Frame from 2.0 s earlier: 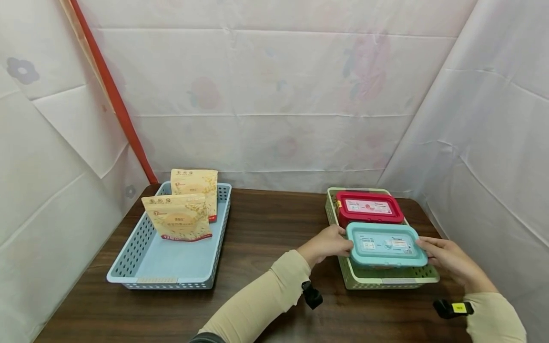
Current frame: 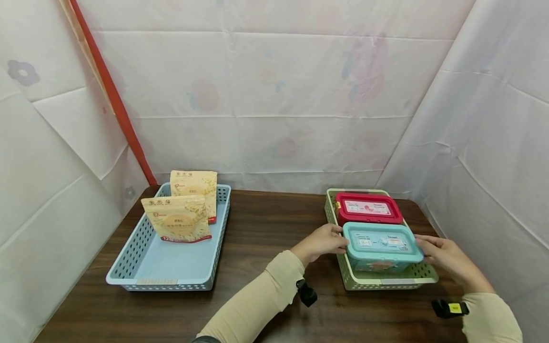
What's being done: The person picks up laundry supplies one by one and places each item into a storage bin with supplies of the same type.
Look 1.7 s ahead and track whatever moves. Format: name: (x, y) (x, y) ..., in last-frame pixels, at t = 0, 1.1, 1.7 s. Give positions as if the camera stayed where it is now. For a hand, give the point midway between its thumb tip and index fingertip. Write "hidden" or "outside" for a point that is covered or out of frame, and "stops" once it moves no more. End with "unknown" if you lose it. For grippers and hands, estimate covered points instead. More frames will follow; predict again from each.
left hand: (340, 236) (327, 226) (304, 215)
right hand: (409, 239) (409, 223) (383, 218)

